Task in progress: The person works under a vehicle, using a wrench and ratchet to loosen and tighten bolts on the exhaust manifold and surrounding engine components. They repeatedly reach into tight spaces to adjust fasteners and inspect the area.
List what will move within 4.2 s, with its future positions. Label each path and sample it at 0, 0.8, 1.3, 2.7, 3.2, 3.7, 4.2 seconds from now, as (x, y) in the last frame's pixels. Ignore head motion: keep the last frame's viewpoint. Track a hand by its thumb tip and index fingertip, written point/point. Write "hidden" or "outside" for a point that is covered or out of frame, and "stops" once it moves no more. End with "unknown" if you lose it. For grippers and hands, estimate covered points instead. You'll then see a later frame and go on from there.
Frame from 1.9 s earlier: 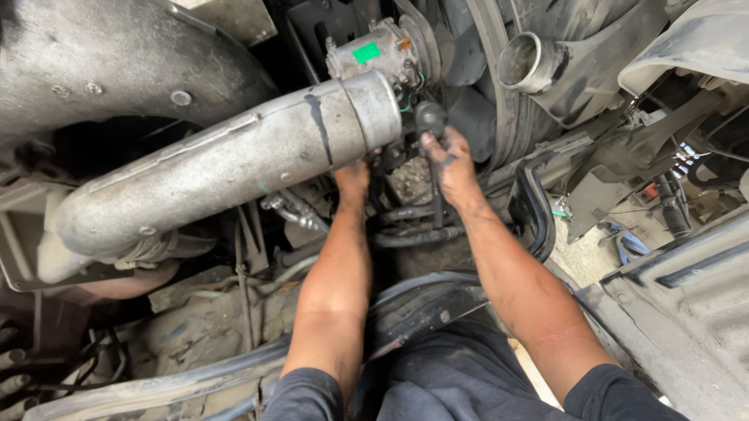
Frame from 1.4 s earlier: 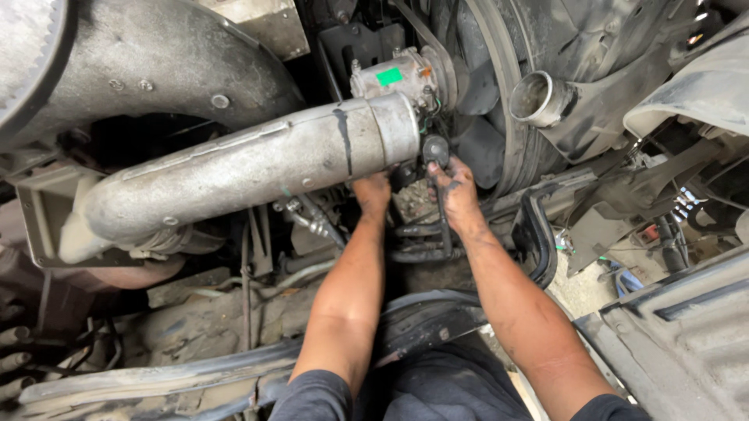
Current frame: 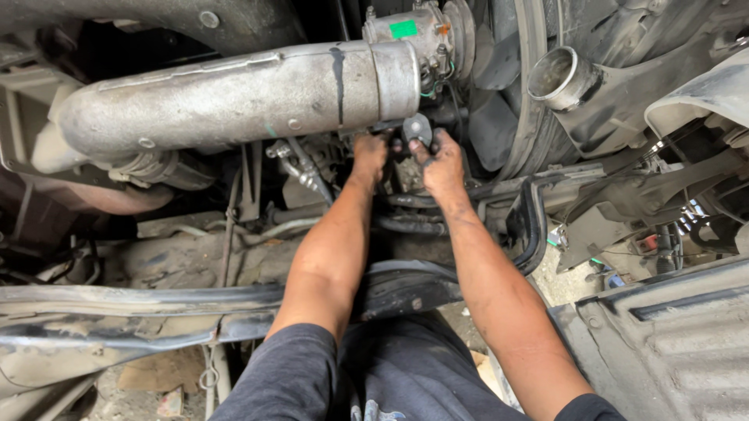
ratchet wrench with round head: (424, 152) (427, 150) (433, 151) (419, 153) (479, 133) (517, 113) (526, 74)
left hand: (392, 128)/(395, 128) (381, 128)/(385, 117) (382, 126)/(385, 117) (391, 123)/(381, 110) (444, 154)/(461, 149) (508, 58)/(504, 43) (508, 31)/(509, 18)
right hand: (412, 144)/(420, 145) (414, 140)/(422, 143) (420, 139)/(424, 141) (412, 149)/(416, 145) (500, 116)/(478, 125) (560, 118)/(513, 110) (578, 77)/(518, 90)

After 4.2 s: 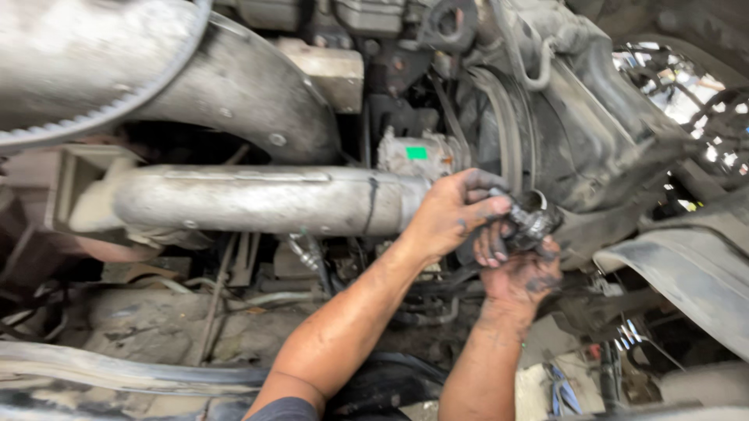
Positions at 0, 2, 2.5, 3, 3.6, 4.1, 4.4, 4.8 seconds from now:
silver combination wrench: hidden hidden (519, 215) (373, 254) (368, 238) (363, 224) hidden hidden
right hand: (552, 238)/(506, 234) outside (479, 210)/(479, 196) (374, 266)/(368, 268) (351, 233)/(345, 233) (386, 220)/(375, 212) (391, 220)/(382, 208) (392, 215)/(383, 206)

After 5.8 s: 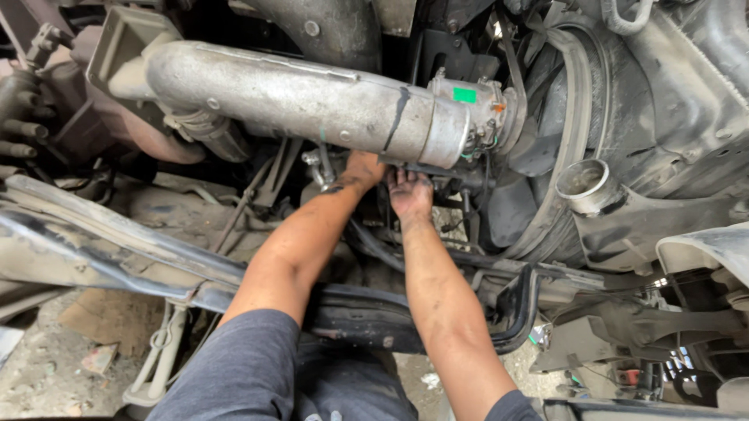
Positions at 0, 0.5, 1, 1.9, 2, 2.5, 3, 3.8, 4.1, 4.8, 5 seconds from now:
left hand: (393, 150)/(390, 135) (397, 143)/(396, 129) (397, 149)/(398, 143) (387, 142)/(386, 138) (388, 144)/(386, 139) (417, 187)/(416, 189) (391, 165)/(387, 165) (382, 149)/(379, 147) (385, 147)/(382, 143) (393, 201)/(390, 199) (391, 206)/(391, 199)
right hand: (422, 165)/(415, 152) (432, 162)/(425, 159) (437, 166)/(430, 160) (430, 170)/(421, 160) (430, 171)/(421, 160) (428, 167)/(411, 161) (428, 167)/(418, 159) (430, 166)/(421, 155) (430, 168)/(421, 158) (426, 168)/(417, 165) (423, 165)/(417, 162)

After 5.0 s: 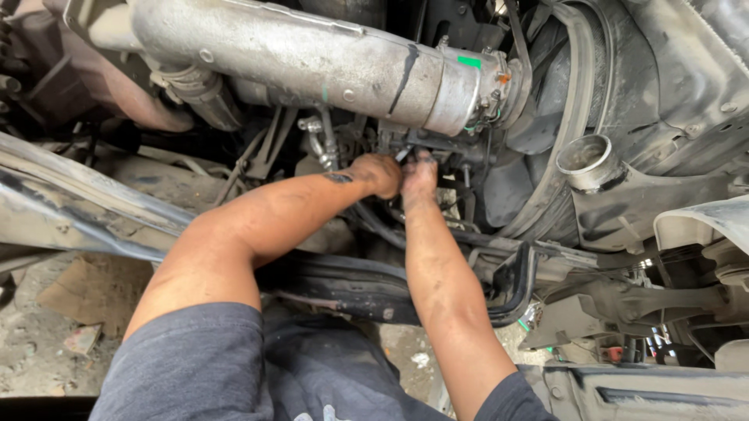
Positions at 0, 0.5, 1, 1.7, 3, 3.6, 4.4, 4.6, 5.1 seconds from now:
left hand: (389, 183)/(388, 176) (388, 113)/(381, 94) (401, 176)/(395, 171) (385, 128)/(380, 113) (397, 125)/(395, 107) (393, 129)/(390, 110) (390, 130)/(388, 116) (393, 140)/(392, 130) (415, 180)/(415, 175)

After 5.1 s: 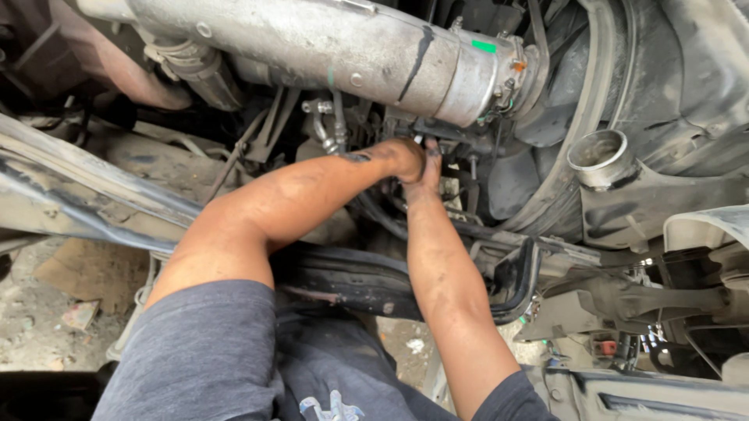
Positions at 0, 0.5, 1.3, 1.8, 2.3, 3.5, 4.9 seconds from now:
silver combination wrench: (417, 141) (415, 143) (414, 144) (401, 119) (414, 144) hidden (398, 126)
left hand: (420, 169)/(419, 164) (401, 154)/(397, 153) (411, 176)/(413, 169) (390, 131)/(385, 124) (407, 174)/(406, 169) (383, 113)/(379, 110) (384, 133)/(381, 126)
right hand: (433, 131)/(410, 127) (429, 130)/(409, 126) (428, 132)/(412, 129) (432, 130)/(424, 118) (430, 135)/(416, 129) (427, 136)/(420, 123) (424, 134)/(417, 123)

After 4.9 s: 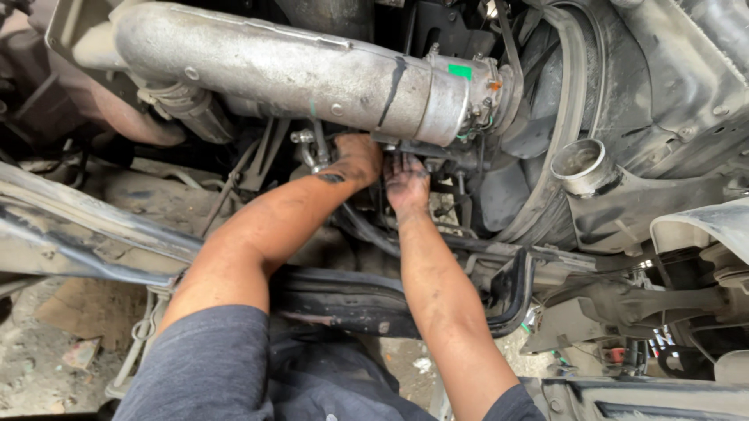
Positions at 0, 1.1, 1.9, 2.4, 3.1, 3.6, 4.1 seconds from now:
silver combination wrench: (386, 147) hidden hidden (403, 163) hidden hidden hidden
left hand: (373, 155)/(370, 148) (366, 134)/(364, 128) (383, 172)/(379, 164) (393, 188)/(387, 191) (379, 129)/(377, 114) (374, 130)/(371, 111) (383, 129)/(383, 114)

